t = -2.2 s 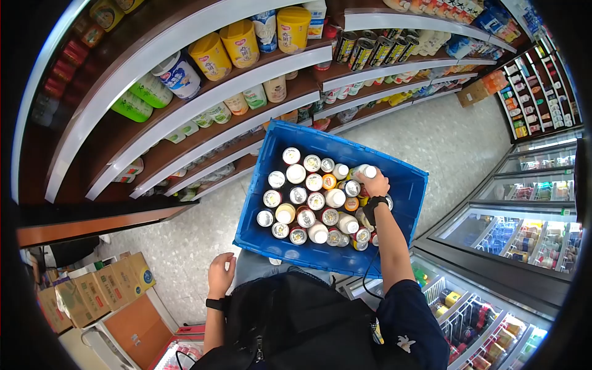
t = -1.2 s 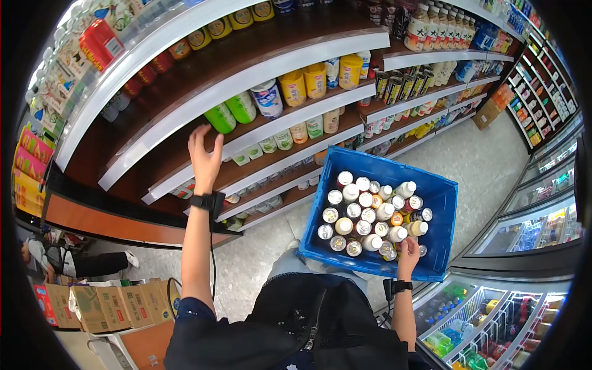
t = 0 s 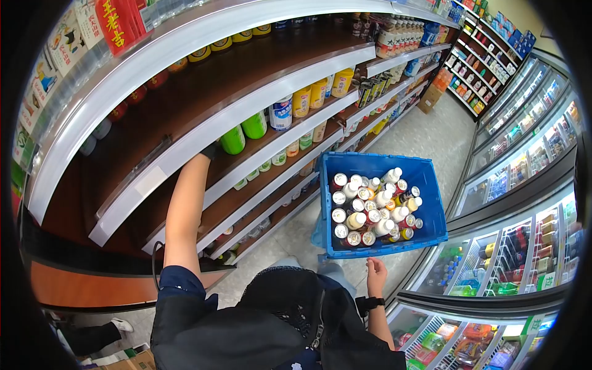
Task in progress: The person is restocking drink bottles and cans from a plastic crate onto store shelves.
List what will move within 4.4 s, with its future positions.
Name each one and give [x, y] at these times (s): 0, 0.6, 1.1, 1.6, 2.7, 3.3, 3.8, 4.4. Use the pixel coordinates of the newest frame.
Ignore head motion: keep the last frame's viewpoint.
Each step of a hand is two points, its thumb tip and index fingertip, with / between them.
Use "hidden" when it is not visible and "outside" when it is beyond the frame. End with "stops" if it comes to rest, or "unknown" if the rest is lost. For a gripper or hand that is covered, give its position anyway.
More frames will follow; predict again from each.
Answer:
green bottle with white cap: [231, 140] [231, 140] [231, 140] [231, 140] [200, 159] [194, 161] [281, 213] [386, 232]
green bottle with white cap: [253, 125] [234, 143] [228, 143] [231, 145] [353, 202] [416, 230] stops
left hand: [238, 98]/[229, 89] [226, 134]/[220, 120] [219, 137]/[212, 121] [226, 142]/[218, 125] [189, 143]/[184, 137] [200, 146]/[183, 143] [296, 200]/[287, 188] [405, 234]/[402, 217]
right hand: [369, 259]/[368, 257] [336, 246]/[335, 244] [338, 252]/[336, 250] [267, 179]/[266, 164] [356, 205]/[371, 189] [420, 227]/[432, 221] [417, 228]/[426, 218] [423, 224]/[428, 216]

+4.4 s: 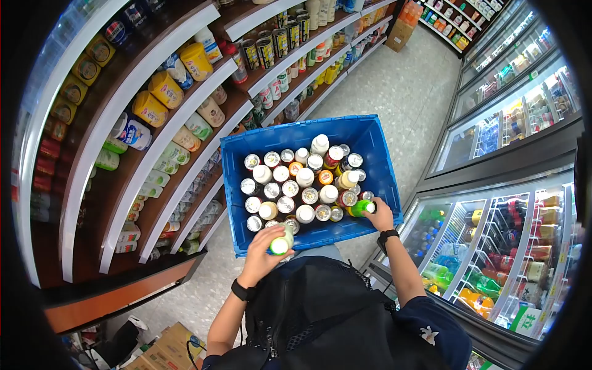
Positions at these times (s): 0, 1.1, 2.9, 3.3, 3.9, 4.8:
green bottle with white cap: [279, 242] [336, 223] [338, 221] stops
green bottle with white cap: hidden hidden [127, 157] [127, 157] [127, 157] [115, 187]
left hand: [293, 251]/[285, 231] [277, 234]/[272, 223] [104, 186]/[98, 181] [110, 151]/[104, 146] [101, 140]/[97, 135] [101, 177]/[96, 172]
right hand: [364, 210]/[373, 198] [345, 231]/[342, 213] [289, 247]/[293, 243] [276, 261]/[279, 258] [260, 253]/[265, 250] [337, 217]/[350, 203]

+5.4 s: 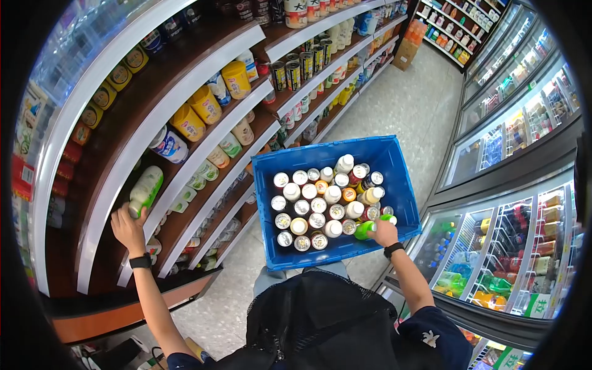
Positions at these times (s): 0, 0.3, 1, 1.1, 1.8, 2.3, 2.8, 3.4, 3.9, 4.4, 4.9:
green bottle with white cap: [366, 229] [375, 215] [354, 189] [356, 191] stops
green bottle with white cap: [145, 190] [146, 198] [271, 253] [281, 255] [317, 222] hidden hidden [325, 181] stops
green bottle with white cap: hidden hidden hidden hidden [347, 233] [413, 211] [383, 158] [370, 156] [373, 160] stops
left hand: [142, 204]/[125, 201] [149, 210]/[131, 208] [269, 263]/[250, 251] [281, 265]/[262, 253] [332, 214]/[325, 198] [336, 159]/[332, 160] [338, 172]/[333, 171] [306, 197]/[303, 191] [286, 211]/[285, 207] [214, 216]/[210, 212] [146, 154]/[145, 149]
right hand: [370, 231]/[377, 223] [382, 205]/[388, 199] [355, 190]/[365, 182] [356, 192]/[367, 183] [343, 244]/[350, 218] [403, 221]/[417, 207] [378, 163]/[389, 152] [366, 157]/[376, 151] [371, 161]/[381, 149] [385, 175]/[393, 168] [344, 233]/[345, 229]

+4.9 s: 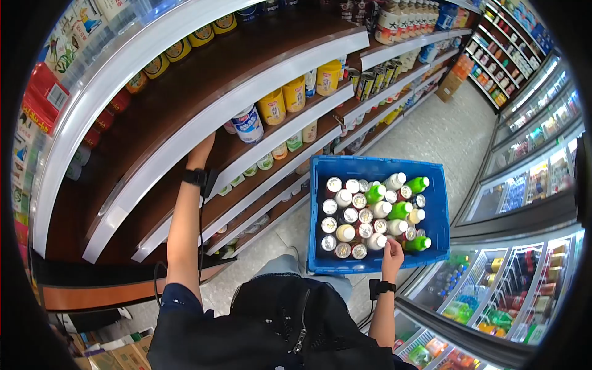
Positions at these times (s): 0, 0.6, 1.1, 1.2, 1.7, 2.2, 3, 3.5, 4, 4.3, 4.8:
white bottle with pink label: [228, 127] [213, 134] [183, 232] [198, 247] [258, 259] [307, 247] [344, 251] [380, 252] [384, 249] [379, 250] [377, 250]
blue and white canister with white lid: [247, 124] [247, 124] [244, 130] [243, 130] [251, 128] [365, 213] [413, 237] [419, 236] [426, 241] [427, 238] [420, 242]
left hand: [211, 117]/[209, 112] [188, 135]/[186, 129] [180, 243]/[153, 234] [193, 256]/[164, 242] [258, 268]/[248, 247] [308, 256]/[309, 236] [348, 261]/[352, 243] [384, 262]/[390, 247] [386, 255]/[396, 244] [381, 253]/[391, 243] [378, 253]/[388, 245]
right hand: [388, 241]/[389, 237] [365, 252]/[365, 249] [227, 137]/[235, 112] [224, 136]/[231, 110] [246, 146]/[254, 113] [364, 225]/[388, 200] [417, 242]/[433, 226] [422, 240]/[435, 225] [428, 243]/[441, 233] [428, 240]/[441, 230] [419, 245]/[434, 234]

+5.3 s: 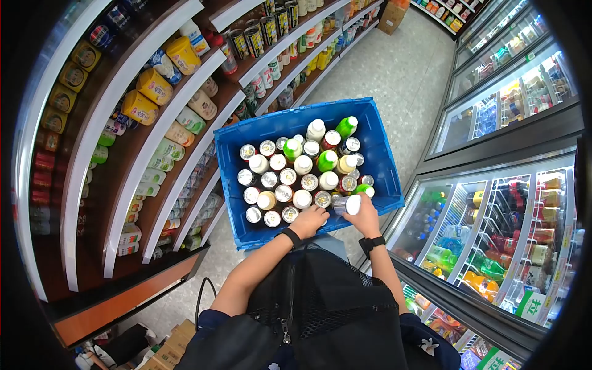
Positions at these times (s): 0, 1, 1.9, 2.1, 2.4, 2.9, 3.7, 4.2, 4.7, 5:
white bottle with pink label: [319, 216] [312, 218] [318, 218] [318, 217] [322, 218] [319, 216] [321, 173] stops
left hand: [314, 223]/[326, 215] [312, 225]/[316, 212] [316, 223]/[320, 205] [316, 222]/[318, 207] [319, 224]/[323, 209] [314, 227]/[317, 210] [264, 239]/[259, 231] stops
right hand: [344, 212]/[359, 191] [337, 208]/[350, 190] [320, 223]/[322, 203] [318, 223]/[318, 204] [321, 224]/[323, 210] [314, 220]/[323, 209] [324, 177]/[326, 162] [320, 172]/[321, 158] [327, 179]/[321, 165] [324, 179]/[323, 164]

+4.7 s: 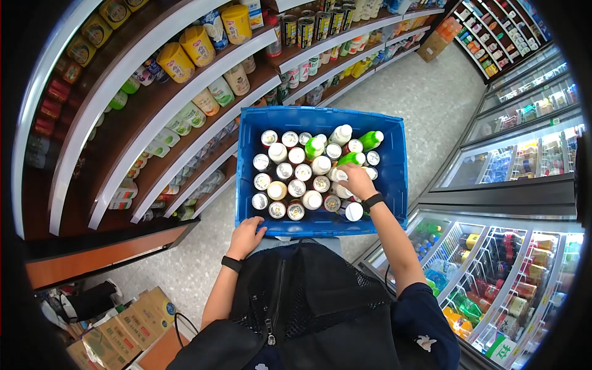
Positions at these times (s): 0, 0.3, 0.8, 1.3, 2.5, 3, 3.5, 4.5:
white bottle with pink label: [338, 174] [337, 173] [341, 162] [342, 164] [344, 157] [338, 165] [337, 170] [333, 171]
left hand: [265, 227]/[261, 218] [266, 227]/[262, 218] [266, 222]/[262, 214] [265, 220]/[261, 212] [263, 216]/[260, 209] [264, 215]/[260, 207] [269, 213]/[267, 208] [273, 209]/[271, 203]
right hand: [341, 180]/[339, 166] [338, 179]/[340, 165] [342, 156]/[353, 156] [342, 161]/[351, 158] [345, 149]/[355, 148] [338, 172]/[339, 162] [337, 175]/[340, 165] [346, 200]/[350, 194]

